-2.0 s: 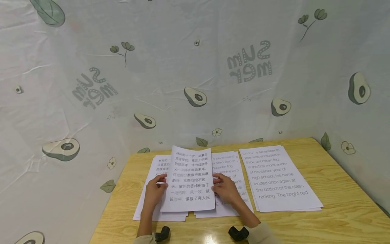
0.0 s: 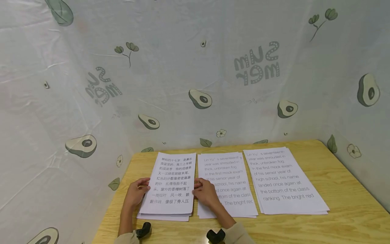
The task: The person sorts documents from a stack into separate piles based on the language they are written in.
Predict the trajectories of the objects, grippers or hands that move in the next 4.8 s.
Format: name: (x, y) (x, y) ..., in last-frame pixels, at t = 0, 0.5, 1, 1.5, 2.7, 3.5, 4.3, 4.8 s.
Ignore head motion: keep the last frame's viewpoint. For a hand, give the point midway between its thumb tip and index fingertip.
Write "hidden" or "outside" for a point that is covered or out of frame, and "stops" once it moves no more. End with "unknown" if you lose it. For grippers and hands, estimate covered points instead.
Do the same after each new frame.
left hand: (153, 183) (152, 184) (157, 180) (178, 178) (206, 178) (204, 182) (206, 179) (207, 180)
right hand: (197, 186) (197, 185) (202, 183) (224, 180) (253, 179) (251, 182) (249, 180) (248, 181)

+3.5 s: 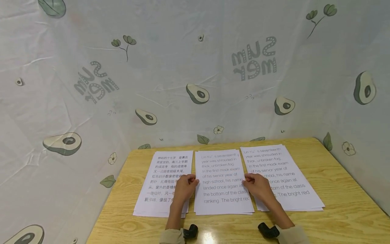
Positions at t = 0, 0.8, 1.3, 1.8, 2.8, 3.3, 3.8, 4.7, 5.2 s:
white sheet with English text: (221, 180) (221, 180) (221, 180) (222, 180) (240, 176) (257, 176) (273, 176) (279, 177) (278, 177)
left hand: (201, 179) (203, 176) (203, 176) (202, 177) (217, 174) (234, 173) (248, 172) (257, 174) (256, 172)
right hand: (248, 179) (245, 177) (245, 178) (246, 177) (265, 173) (281, 172) (297, 173) (307, 175) (308, 175)

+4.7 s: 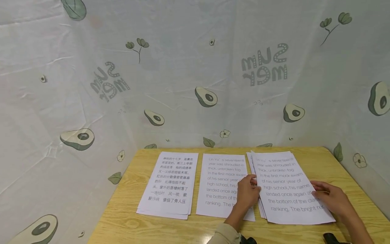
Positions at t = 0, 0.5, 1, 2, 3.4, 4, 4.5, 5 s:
left hand: (262, 182) (261, 179) (248, 178) (206, 176) (205, 180) stops
right hand: (316, 186) (316, 186) (305, 182) (257, 177) (252, 182) stops

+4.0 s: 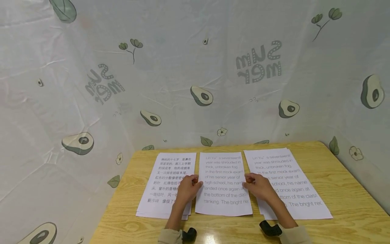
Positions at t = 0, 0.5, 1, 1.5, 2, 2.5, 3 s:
white sheet with English text: (223, 182) (224, 182) (225, 181) (234, 176) (253, 179) (268, 180) (279, 181)
left hand: (204, 180) (205, 178) (205, 179) (212, 175) (231, 178) (246, 178) (256, 178)
right hand: (247, 179) (247, 178) (249, 177) (260, 172) (280, 175) (295, 175) (307, 177)

